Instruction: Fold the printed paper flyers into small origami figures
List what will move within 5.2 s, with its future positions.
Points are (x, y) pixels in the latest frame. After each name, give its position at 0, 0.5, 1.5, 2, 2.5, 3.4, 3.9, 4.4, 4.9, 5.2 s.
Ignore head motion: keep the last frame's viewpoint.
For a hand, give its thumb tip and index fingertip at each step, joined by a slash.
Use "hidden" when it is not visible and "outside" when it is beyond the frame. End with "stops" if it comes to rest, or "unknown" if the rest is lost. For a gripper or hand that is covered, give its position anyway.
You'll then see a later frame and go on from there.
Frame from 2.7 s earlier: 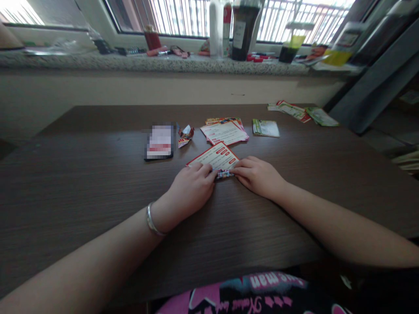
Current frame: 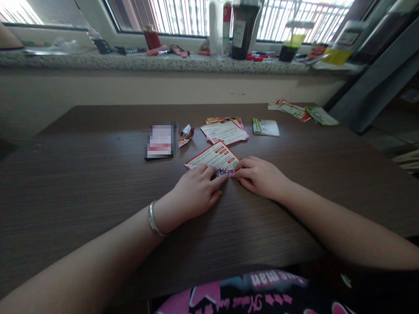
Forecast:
red-bordered printed paper flyer: (218, 160) (218, 161) (218, 161) (218, 160) (219, 160) (218, 162) (219, 163) (219, 163) (222, 167) (222, 183)
left hand: (222, 191)/(228, 176) (221, 191)/(228, 177) (220, 191)/(227, 178) (220, 191)/(227, 176) (220, 191)/(229, 176) (204, 186)/(211, 182) (197, 184)/(202, 188) (201, 183)/(201, 186) (211, 183)/(217, 177) (212, 187)/(210, 186)
right hand: (238, 178)/(233, 178) (242, 175)/(240, 177) (255, 170)/(252, 172) (240, 180)/(231, 178) (238, 180)/(230, 176) (238, 180)/(231, 178) (241, 179)/(237, 179) (253, 175)/(252, 178) (248, 167)/(240, 165) (244, 173)/(235, 169)

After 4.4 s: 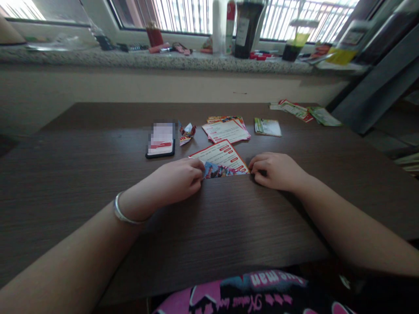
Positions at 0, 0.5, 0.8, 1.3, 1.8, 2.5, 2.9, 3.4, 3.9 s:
red-bordered printed paper flyer: (221, 160) (224, 165) (224, 181) (221, 179) (224, 173) (230, 170) (233, 167) (241, 167) (243, 166)
left hand: (203, 181)/(202, 184) (212, 181)/(219, 174) (214, 184)/(211, 183) (210, 179)/(219, 176) (219, 200)/(223, 172) (219, 186)/(224, 171) (219, 184)/(225, 176) (219, 196)/(230, 176) (220, 198)/(231, 174)
right hand: (255, 173)/(255, 176) (251, 165)/(243, 162) (246, 171)/(238, 166) (242, 188)/(233, 179) (243, 195)/(233, 180) (243, 196)/(231, 181) (243, 186)/(238, 186) (244, 171)/(249, 177) (245, 166)/(252, 170)

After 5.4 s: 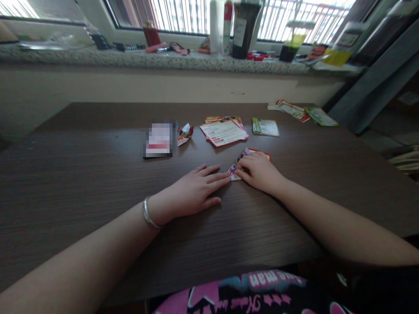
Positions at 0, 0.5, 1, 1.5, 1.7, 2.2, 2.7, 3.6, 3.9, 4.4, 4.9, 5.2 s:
left hand: (220, 200)/(233, 179) (222, 199)/(231, 179) (223, 197)/(231, 179) (222, 196)/(229, 181) (221, 195)/(226, 183) (217, 188)/(221, 185) (218, 188)/(230, 175) (218, 194)/(227, 186) (217, 194)/(227, 184) (218, 197)/(229, 183) (223, 191)/(228, 181) (222, 189)/(227, 182)
right hand: (234, 171)/(240, 174) (234, 170)/(241, 173) (235, 170)/(240, 173) (235, 170)/(240, 172) (235, 170)/(240, 173) (236, 171)/(242, 173) (235, 170)/(239, 171) (235, 176)/(238, 177) (234, 189)/(233, 186) (234, 178)/(236, 180) (234, 175)/(237, 175) (233, 174)/(237, 176)

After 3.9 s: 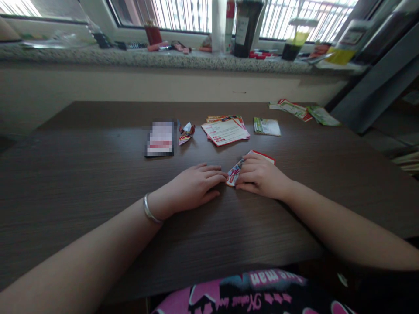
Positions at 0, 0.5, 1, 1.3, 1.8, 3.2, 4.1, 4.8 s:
red-bordered printed paper flyer: (242, 168) (245, 166) (245, 168) (245, 168) (244, 167) (245, 168) (234, 157) (233, 157)
left hand: (218, 193)/(229, 183) (220, 196)/(231, 182) (224, 190)/(230, 181) (224, 188)/(229, 181) (221, 188)/(226, 181) (212, 186)/(219, 187) (223, 190)/(229, 180) (223, 189)/(228, 182)
right hand: (236, 188)/(234, 185) (236, 177)/(238, 179) (236, 174)/(238, 174) (235, 173)/(238, 175) (235, 172)/(238, 175) (237, 173)/(240, 175) (234, 181)/(230, 179) (237, 177)/(234, 178)

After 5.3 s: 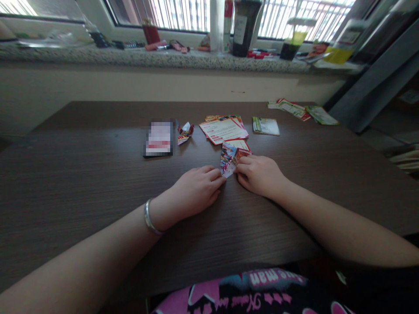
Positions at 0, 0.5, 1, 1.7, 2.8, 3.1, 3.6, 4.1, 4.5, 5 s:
red-bordered printed paper flyer: (232, 157) (232, 157) (233, 158) (233, 158) (233, 158) (234, 158) (233, 159) (232, 159) (230, 162) (225, 176)
left hand: (221, 190)/(227, 182) (221, 189)/(226, 183) (221, 189)/(224, 185) (219, 189)/(220, 189) (218, 192)/(222, 187) (219, 192)/(221, 188) (218, 194)/(221, 190) (216, 192)/(219, 192) (217, 190)/(217, 191) (222, 192)/(221, 165)
right hand: (238, 174)/(237, 174) (241, 171)/(241, 172) (247, 164)/(248, 166) (254, 159)/(253, 162) (234, 186)/(223, 183) (240, 180)/(231, 178) (257, 159)/(254, 161) (250, 159)/(244, 150) (241, 169)/(235, 160) (237, 176)/(230, 173)

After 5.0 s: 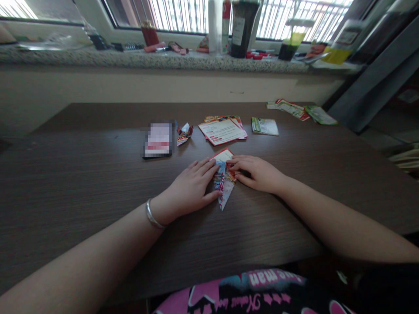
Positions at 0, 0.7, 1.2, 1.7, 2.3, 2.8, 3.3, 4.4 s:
left hand: (221, 193)/(220, 166) (220, 190)/(217, 171) (217, 183)/(216, 166) (216, 179)/(217, 157) (210, 167)/(212, 169) (212, 180)/(222, 173) (211, 180)/(213, 175) (199, 179)/(199, 179)
right hand: (236, 176)/(230, 173) (244, 161)/(236, 162) (238, 177)/(233, 174) (236, 189)/(224, 170) (237, 179)/(230, 162) (238, 177)/(228, 168) (244, 180)/(235, 170) (246, 176)/(241, 176)

